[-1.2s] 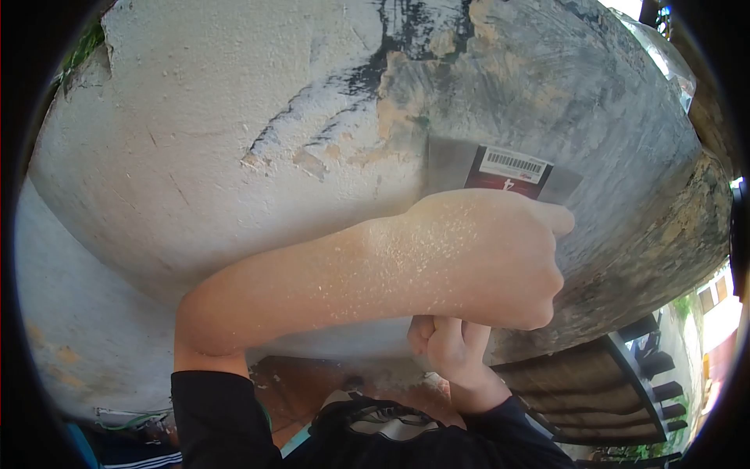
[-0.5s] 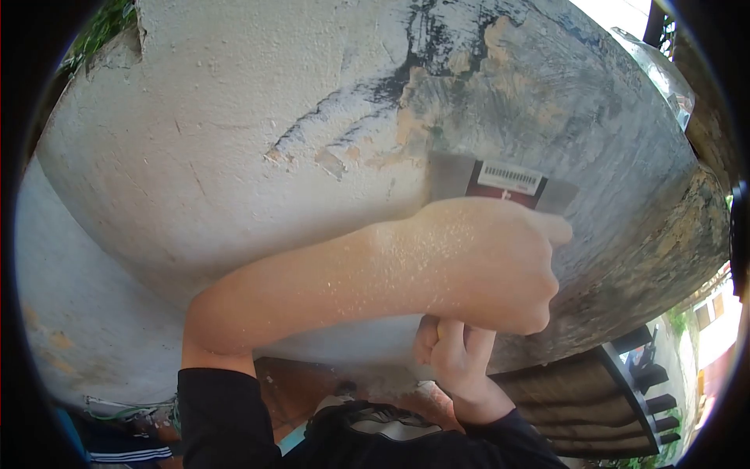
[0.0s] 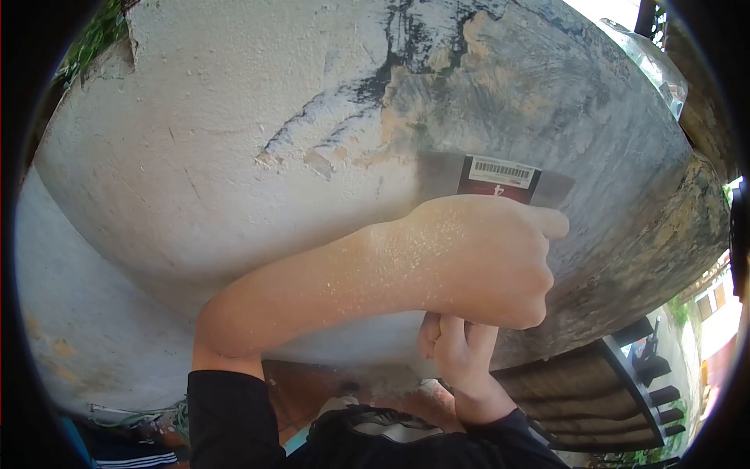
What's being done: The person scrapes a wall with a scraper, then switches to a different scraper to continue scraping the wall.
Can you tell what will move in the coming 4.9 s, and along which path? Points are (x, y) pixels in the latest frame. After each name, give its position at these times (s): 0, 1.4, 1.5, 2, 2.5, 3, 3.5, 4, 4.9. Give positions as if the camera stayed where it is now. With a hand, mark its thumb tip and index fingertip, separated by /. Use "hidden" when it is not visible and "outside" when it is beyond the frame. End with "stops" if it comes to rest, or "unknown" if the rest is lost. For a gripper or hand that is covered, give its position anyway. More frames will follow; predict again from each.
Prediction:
metal scraper with red label: (498, 190) (497, 168) (494, 168) (493, 157) (488, 157) (489, 167) (490, 176) (489, 171) (482, 197)
left hand: (476, 290)/(475, 284) (475, 281)/(470, 278) (477, 283)/(471, 281) (499, 278)/(489, 274) (496, 266)/(475, 264) (466, 279)/(463, 274) (467, 292)/(464, 285) (468, 278)/(466, 273) (463, 298)/(461, 297)
right hand: (452, 295)/(434, 286) (452, 283)/(427, 279) (449, 283)/(426, 280) (457, 284)/(435, 286) (455, 280)/(436, 280) (444, 276)/(420, 278) (442, 286)/(417, 286) (444, 280)/(419, 280) (449, 298)/(424, 294)

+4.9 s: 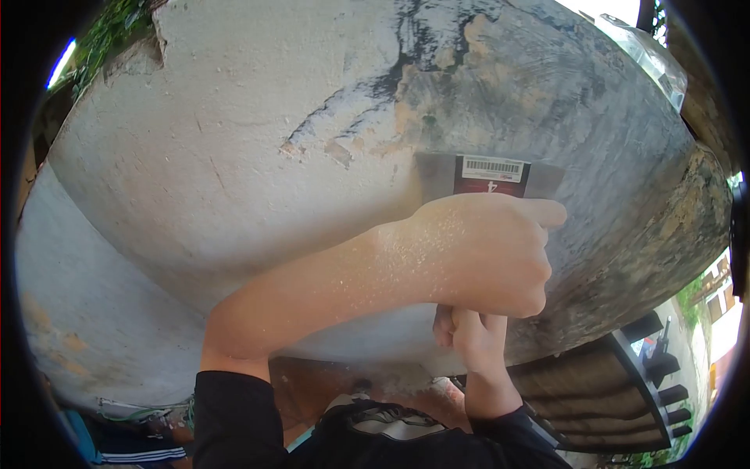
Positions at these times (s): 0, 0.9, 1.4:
metal scraper with red label: (491, 188) (544, 220) (507, 204)
left hand: (475, 284)/(473, 283) (276, 42)/outside (279, 25)/outside
right hand: (461, 285)/(437, 282) (504, 260)/(537, 247) (475, 243)/(543, 218)

